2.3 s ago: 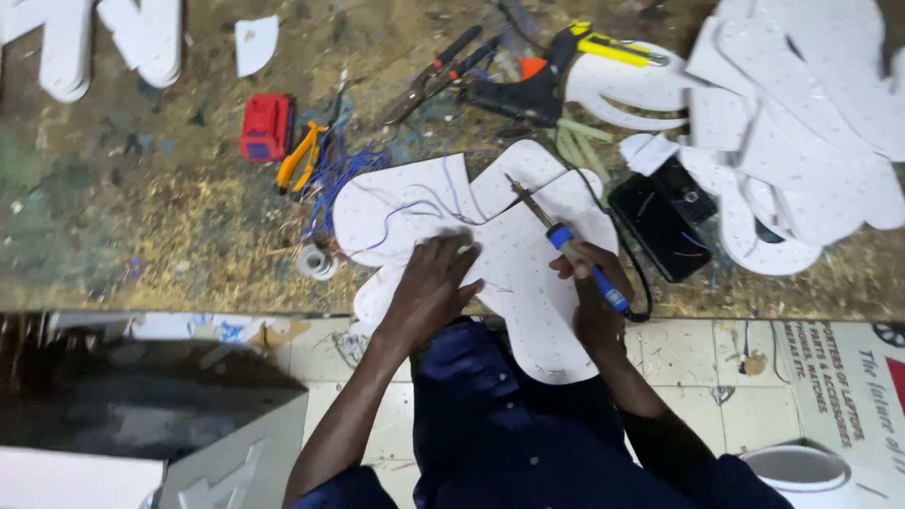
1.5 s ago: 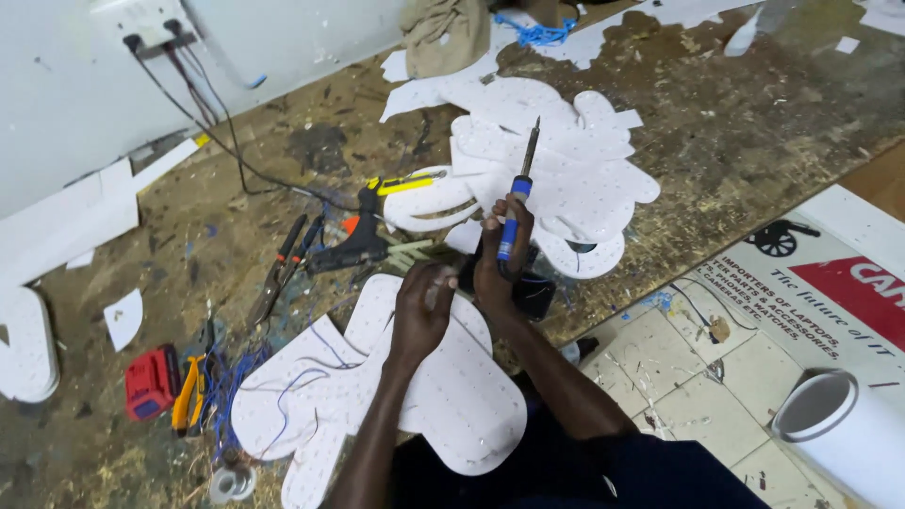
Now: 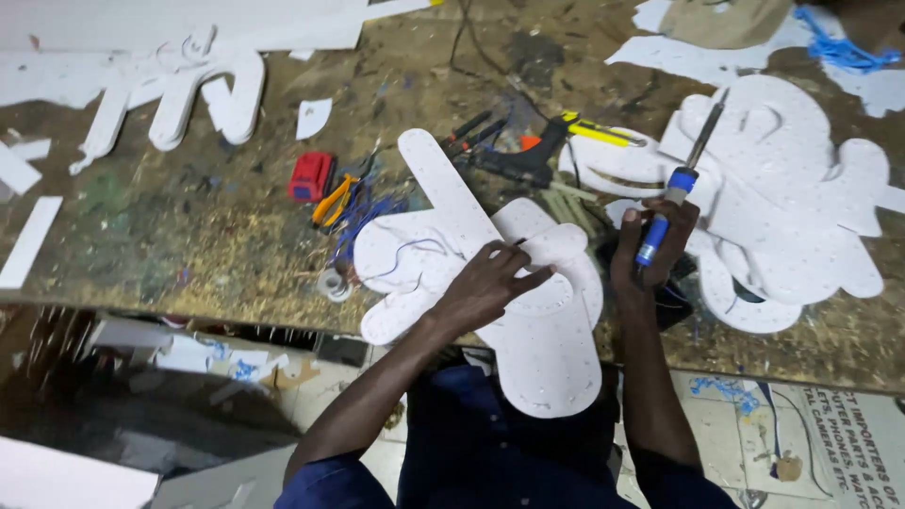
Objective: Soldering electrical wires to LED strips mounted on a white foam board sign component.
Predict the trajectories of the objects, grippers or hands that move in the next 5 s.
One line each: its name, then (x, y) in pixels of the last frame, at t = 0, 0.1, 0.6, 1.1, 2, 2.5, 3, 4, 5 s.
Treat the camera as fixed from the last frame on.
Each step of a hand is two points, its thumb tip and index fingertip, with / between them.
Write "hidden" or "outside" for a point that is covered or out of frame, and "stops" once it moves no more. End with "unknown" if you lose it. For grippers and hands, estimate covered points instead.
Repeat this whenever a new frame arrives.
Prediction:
blue soldering iron: (682, 184) (619, 201) (517, 249) (515, 249) (492, 237) (426, 241) (441, 219) (575, 196) (574, 200)
long L-shaped white foam letter: (478, 233) (458, 234) (488, 253) (484, 254) (474, 256) (482, 244) stops
short thin bare wire: hidden hidden (402, 278) (402, 278) (389, 279) (388, 278) (427, 266) (444, 251) (415, 240)
left hand: (498, 308)/(546, 273) (497, 312)/(538, 288) (506, 337)/(527, 314) (496, 337)/(496, 301) (366, 276)/(369, 274) (381, 273)/(375, 263) (421, 276)/(430, 277) (433, 256)/(425, 263) (414, 249)/(409, 260)
right hand: (632, 210)/(650, 210) (582, 232)/(600, 227) (500, 286)/(505, 278) (499, 287)/(507, 278) (474, 277)/(483, 271) (425, 278)/(423, 272) (435, 265)/(434, 252) (543, 235)/(545, 228) (548, 239)/(562, 230)

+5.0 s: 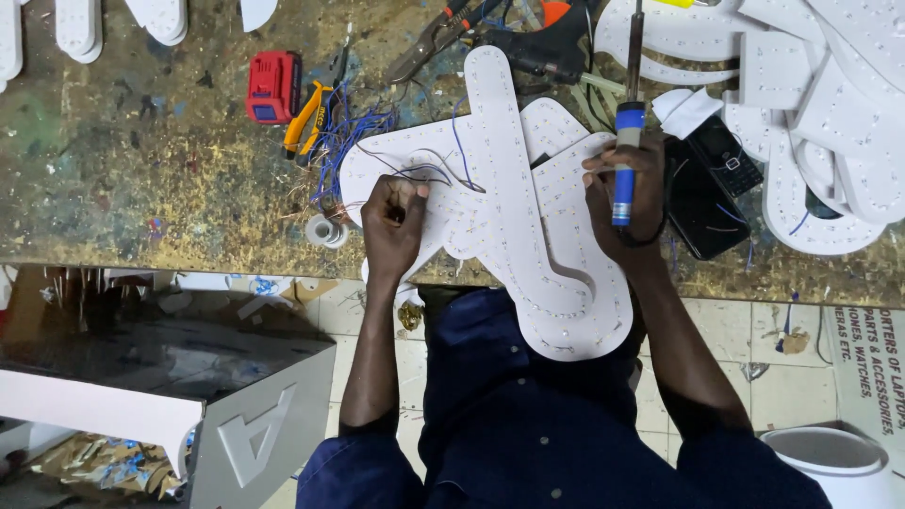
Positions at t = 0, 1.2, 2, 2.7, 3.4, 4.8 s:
blue soldering iron: (629, 120) (563, 142) (574, 147) (566, 162) (565, 169) (581, 144)
long L-shaped white foam letter: (511, 198) (511, 198) (511, 198) (511, 186) (524, 189) (500, 165)
short thin bare wire: (420, 175) (454, 190) (451, 194) (448, 197) (448, 197) hidden
left hand: (419, 187)/(414, 201) (449, 195)/(448, 198) (463, 215)/(465, 205) (525, 249)/(515, 234) (509, 259)/(536, 262) (470, 85)/(427, 32)
right hand: (590, 175)/(609, 163) (522, 206)/(545, 175) (552, 212)/(562, 181) (538, 224)/(552, 194) (547, 214)/(552, 199) (539, 211)/(565, 181)

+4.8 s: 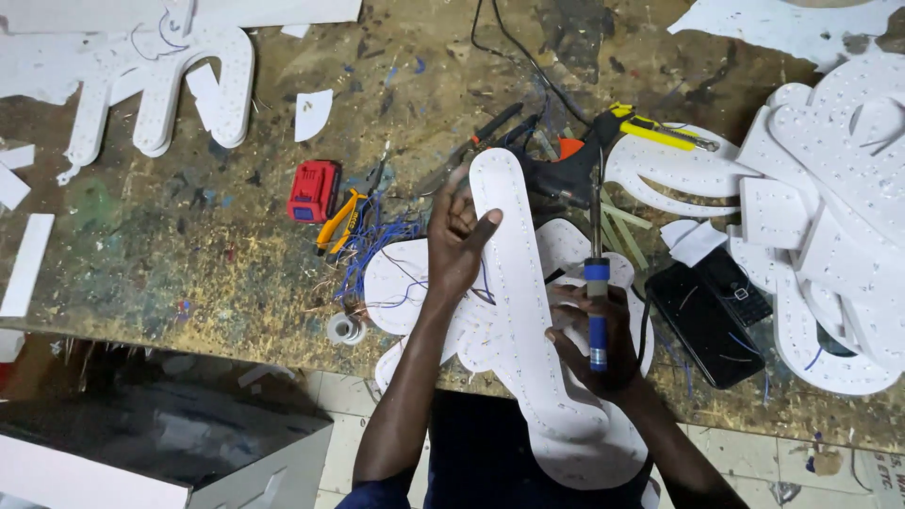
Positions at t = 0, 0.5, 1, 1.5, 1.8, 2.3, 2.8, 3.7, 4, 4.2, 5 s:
blue soldering iron: (597, 273) (595, 291) (598, 297) (607, 280) (608, 279) (598, 281) (578, 273) (564, 279) (564, 296) (557, 300) (616, 329)
long L-shaped white foam letter: (520, 290) (512, 322) (514, 329) (517, 304) (518, 303) (516, 305) (519, 323) (522, 322) (520, 320) (519, 318) (529, 318)
short thin bare wire: hidden hidden hidden hidden hidden hidden hidden hidden (480, 294) (511, 316) (525, 304)
left hand: (496, 214)/(459, 167) (471, 242)/(442, 182) (470, 259)/(440, 184) (482, 295)/(469, 245) (505, 325)/(501, 277) (507, 306)/(513, 290) (505, 294)/(480, 275) (466, 227)/(471, 222) (458, 313)/(472, 291) (484, 342)/(506, 318) (520, 305)/(518, 306)
right hand: (556, 330)/(582, 306) (550, 345)/(579, 330) (544, 348)/(578, 335) (550, 336)/(595, 315) (551, 334)/(598, 314) (549, 326)/(584, 312) (548, 322)/(551, 300) (547, 325)/(545, 310) (513, 357)/(543, 322) (505, 372)/(537, 327) (657, 386)/(638, 325)

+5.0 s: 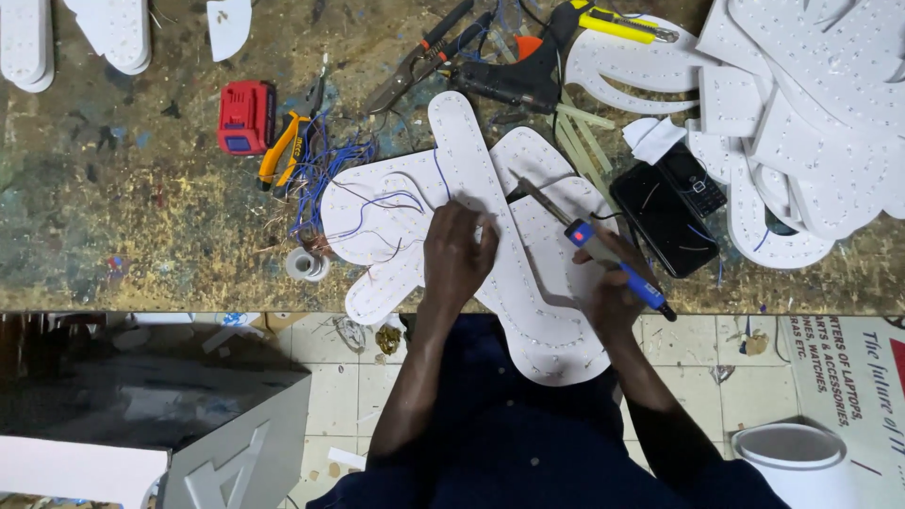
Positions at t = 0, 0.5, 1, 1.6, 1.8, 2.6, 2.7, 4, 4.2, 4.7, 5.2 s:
blue soldering iron: (584, 236) (600, 254) (599, 239) (591, 231) (603, 252) (601, 256) (600, 257) (606, 255) stops
right hand: (624, 284)/(605, 230) (641, 252)/(632, 263) (639, 247)/(628, 249) (622, 246)/(610, 229) (646, 254)/(632, 256) (643, 258)/(626, 266) (641, 258)/(626, 266) (649, 258)/(630, 256) (651, 255)/(627, 253) (650, 251)/(627, 249) (656, 252)/(632, 247)

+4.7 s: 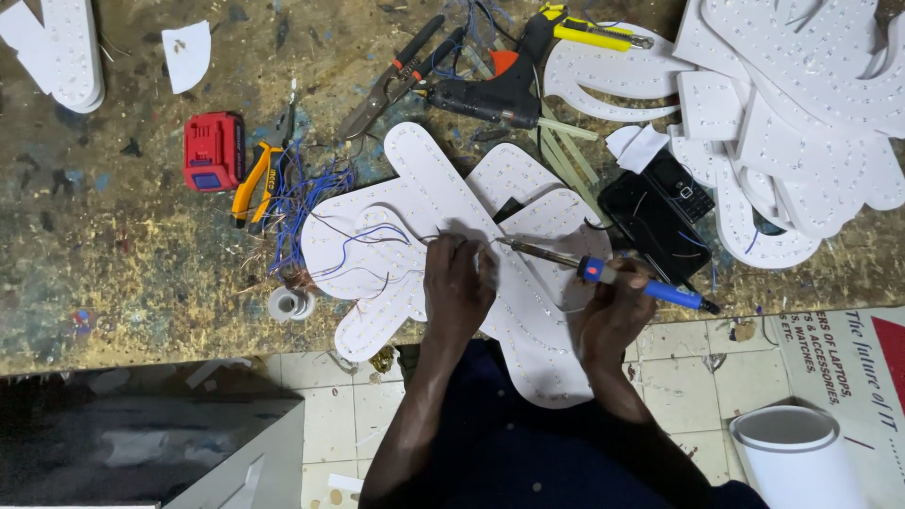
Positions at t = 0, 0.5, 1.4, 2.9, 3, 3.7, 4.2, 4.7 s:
blue soldering iron: (597, 270) (602, 270) (602, 272) (601, 268) (598, 253) (552, 222) (532, 232) (552, 233)
left hand: (479, 253)/(481, 250) (481, 251)/(481, 248) (483, 248)/(483, 248) (475, 250)/(476, 249) (466, 251)/(465, 249) (380, 299)/(388, 294) (354, 260)/(345, 256) (340, 160)/(325, 153)
right hand: (643, 269)/(619, 267) (649, 269)/(623, 263) (642, 269)/(621, 273) (636, 268)/(626, 273) (640, 253)/(624, 251) (567, 243)/(573, 215) (553, 245)/(549, 223) (575, 247)/(568, 227)

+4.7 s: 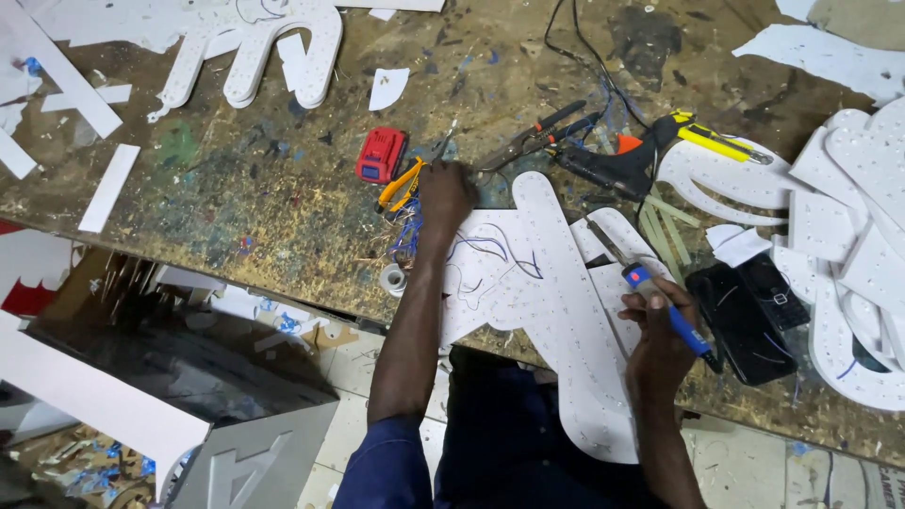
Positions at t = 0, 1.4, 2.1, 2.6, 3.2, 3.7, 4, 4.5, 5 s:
blue soldering iron: (641, 280) (658, 338) (657, 352) stops
blue lead wire: (533, 262) (553, 227) (552, 229) (550, 231) (546, 236) stops
left hand: (472, 184)/(462, 176) (571, 268)/(591, 270) (575, 269)/(585, 272) (578, 271)/(585, 275) (576, 274)/(577, 279) (564, 281)/(573, 282) stops
right hand: (660, 296)/(657, 280) (682, 363)/(672, 349) (692, 374)/(674, 368) (686, 372)/(667, 363) (682, 372)/(663, 362) (682, 373)/(665, 364) (681, 369)/(665, 362) (679, 369)/(664, 361) (689, 375)/(672, 365)

